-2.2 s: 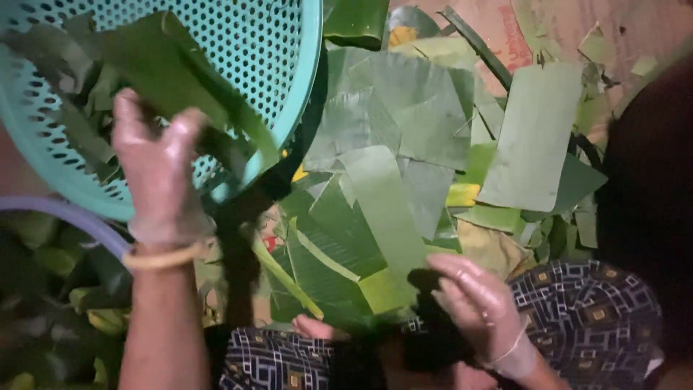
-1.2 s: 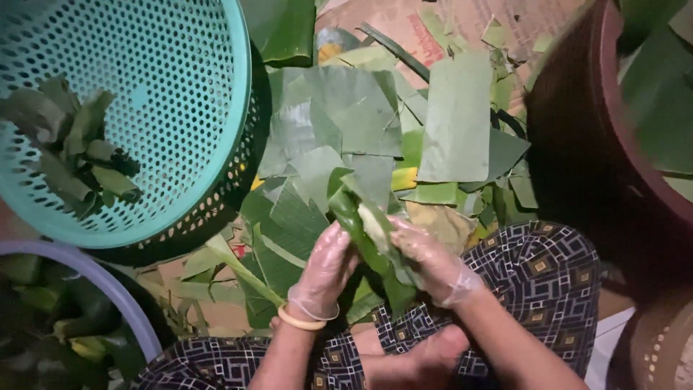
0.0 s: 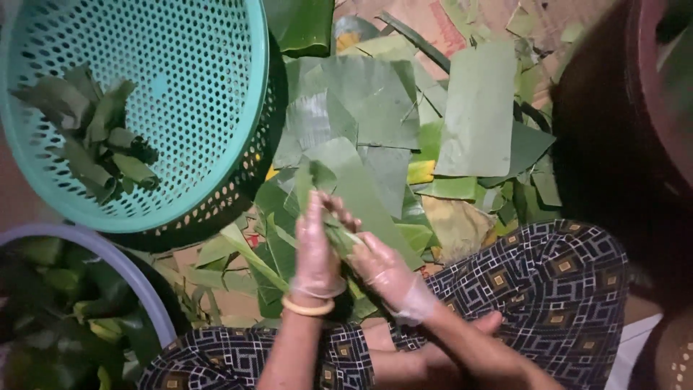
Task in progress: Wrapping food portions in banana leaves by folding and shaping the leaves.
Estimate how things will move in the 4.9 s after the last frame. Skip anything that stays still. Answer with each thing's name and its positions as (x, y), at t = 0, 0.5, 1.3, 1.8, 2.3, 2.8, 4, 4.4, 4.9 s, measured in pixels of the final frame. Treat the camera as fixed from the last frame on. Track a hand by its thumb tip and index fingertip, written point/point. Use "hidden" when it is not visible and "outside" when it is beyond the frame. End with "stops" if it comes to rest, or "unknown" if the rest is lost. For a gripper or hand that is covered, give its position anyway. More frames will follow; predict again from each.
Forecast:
banana leaf food parcel: (336, 227) (376, 266) (378, 242) (382, 241) (440, 230) (443, 229) (376, 220) (372, 247) (367, 243)
left hand: (317, 196)/(335, 205) (361, 246)/(378, 223) (367, 257)/(362, 243) (381, 271)/(396, 261) (296, 220)/(289, 204) (361, 229)/(334, 183) (412, 254)/(388, 223) (371, 223)/(381, 219) (357, 224)/(365, 204)
right hand: (356, 249)/(342, 244) (376, 230)/(352, 236) (382, 233)/(379, 207) (394, 220)/(384, 203) (432, 219)/(420, 183) (444, 238)/(421, 191) (388, 211)/(381, 196) (459, 171)/(465, 138) (392, 276)/(383, 251)

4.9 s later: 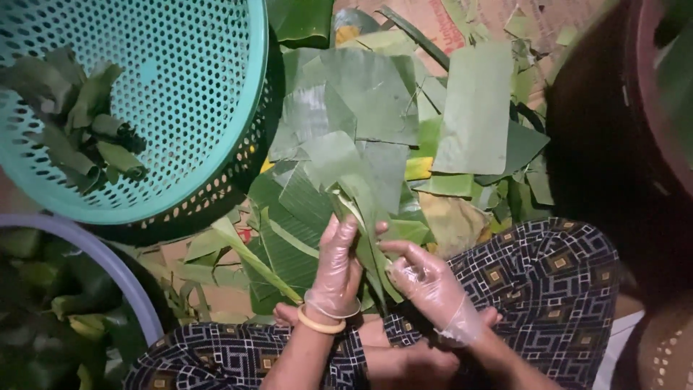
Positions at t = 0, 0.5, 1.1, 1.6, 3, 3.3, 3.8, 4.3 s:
banana leaf food parcel: (365, 238) (363, 230) (355, 228) (352, 233) (560, 172) (550, 177) (526, 174) (515, 174)
wide pale rectangular banana leaf: (474, 108) (474, 108) (474, 108) (474, 108) (474, 108) (479, 86) (351, 191) (395, 192)
left hand: (356, 219)/(363, 199) (369, 227)/(365, 208) (349, 220)/(358, 201) (355, 228)/(346, 200) (464, 164)/(453, 144) (454, 110)/(451, 77) (347, 231)/(347, 184) (389, 233)/(390, 191)
right hand: (389, 272)/(380, 246) (366, 267)/(375, 213) (371, 251)/(368, 218) (362, 258)/(351, 230) (591, 148)/(547, 158) (586, 157)/(546, 143) (550, 154)/(518, 147) (541, 153)/(504, 152)

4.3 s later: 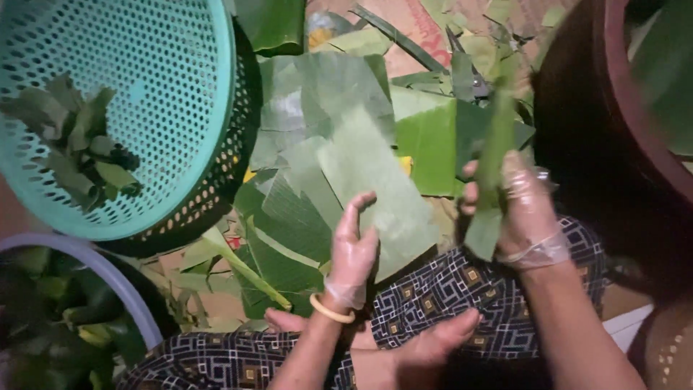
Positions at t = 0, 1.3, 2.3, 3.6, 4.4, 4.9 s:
banana leaf food parcel: (493, 168) (335, 208) (320, 228) (324, 219) (319, 226) (168, 270)
wide pale rectangular banana leaf: (377, 193) (373, 200) (365, 224) (352, 201) (319, 189) (140, 234)
left hand: (373, 233)/(371, 192) (361, 216)/(350, 194) (331, 245)/(334, 213) (298, 207)/(325, 190) (331, 228)/(318, 213) (172, 256)/(175, 258)
right hand: (515, 146)/(482, 147) (387, 194)/(381, 181) (540, 144)/(536, 97) (377, 234)/(376, 193) (344, 264)/(344, 243) (361, 227)/(362, 185)

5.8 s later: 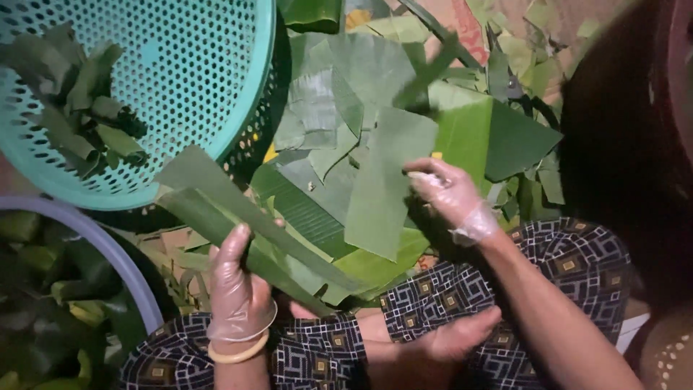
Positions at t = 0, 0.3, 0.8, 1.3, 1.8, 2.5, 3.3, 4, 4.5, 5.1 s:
banana leaf food parcel: (244, 247) (305, 219) (338, 228) (340, 226) (317, 209) (305, 215) (309, 220) (272, 214) (281, 224) (293, 241)
wide pale rectangular banana leaf: (254, 217) (316, 204) (332, 172) hidden hidden hidden hidden hidden hidden hidden
narrow pale rectangular banana leaf: (388, 182) (405, 179) (389, 197) (363, 184) (339, 208) hidden hidden hidden hidden hidden
left hand: (247, 232)/(253, 211) (315, 207)/(297, 204) (341, 242)/(349, 211) (350, 217)/(338, 200) (321, 209)/(321, 205) (317, 211)/(325, 201) (317, 202)/(307, 174) (304, 199)/(293, 196) (332, 221)/(319, 210) (342, 232)/(345, 226)
right hand: (411, 186)/(405, 168) (407, 180)/(407, 150) (397, 197)/(388, 171) (389, 207)/(378, 181) (347, 248)/(353, 196) (353, 277)/(348, 201) (363, 264)/(350, 218) (345, 251)/(342, 238) (355, 267)/(355, 250) (359, 254)/(348, 204)

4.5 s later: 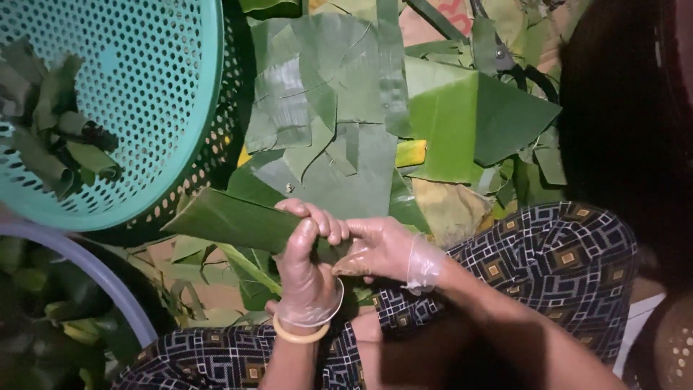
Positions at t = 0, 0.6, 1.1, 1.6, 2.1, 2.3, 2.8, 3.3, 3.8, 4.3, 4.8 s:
banana leaf food parcel: (258, 227) (267, 248) (279, 273) (362, 325) (367, 352) (367, 338) (329, 309) (365, 257) (417, 222) (468, 205) (445, 203)
yellow-green leaf rib: (251, 269) (251, 269) (251, 269) (251, 269) (251, 269) (251, 269) (251, 269) (244, 258) (238, 249) (320, 199) (320, 199)
short light green leaf strip: hidden hidden hidden hidden hidden hidden (179, 282) (228, 225) (275, 171) (321, 118) (322, 87)
left hand: (310, 222)/(298, 210) (313, 239)/(321, 229) (324, 282)/(273, 229) (382, 349)/(365, 292) (381, 349)/(380, 292) (381, 334)/(370, 274) (318, 291)/(314, 257) (248, 251)/(241, 213) (219, 248)/(208, 247) (213, 252)/(196, 228) (278, 230)/(279, 203)
right hand: (343, 267)/(342, 248) (342, 256)/(332, 200) (334, 299)/(324, 248) (405, 316)/(364, 283) (433, 322)/(376, 293) (390, 295)/(376, 280) (336, 347)/(326, 289) (381, 280)/(369, 230) (434, 247)/(436, 206) (486, 220)/(482, 181) (466, 219)/(463, 182)

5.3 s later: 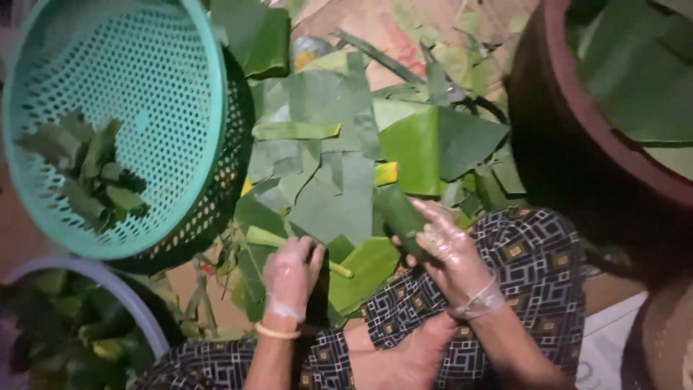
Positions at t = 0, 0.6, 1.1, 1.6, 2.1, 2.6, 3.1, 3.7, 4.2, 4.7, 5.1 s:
banana leaf food parcel: (403, 220) (394, 225) (388, 235) (345, 241) (337, 224) (333, 234) (346, 249) (325, 241) (330, 250) (317, 242) (322, 246)
long dark leaf strip: (381, 57) (381, 57) (347, 62) (348, 290) (331, 247) (335, 227) (355, 246) (347, 241) (358, 220) (326, 256) (314, 242)
yellow-green leaf rib: (298, 249) (286, 233) stops
left hand: (323, 248)/(312, 251) (383, 87)/(393, 72) (337, 85)/(336, 81) (345, 263)/(354, 238) (332, 254)/(325, 259) (327, 229)/(337, 234) (322, 249)/(341, 222) (315, 236)/(336, 217) (345, 258)/(307, 232) (305, 232)/(327, 212) (310, 237)/(326, 243)
right hand: (418, 233)/(416, 195) (414, 247)/(401, 217) (410, 257)/(393, 223) (367, 249)/(348, 226) (354, 223)/(341, 206) (343, 230)/(355, 239) (356, 231)/(357, 221) (345, 239)/(340, 223) (349, 240)/(346, 236) (346, 249)/(328, 247) (330, 248)/(324, 239)

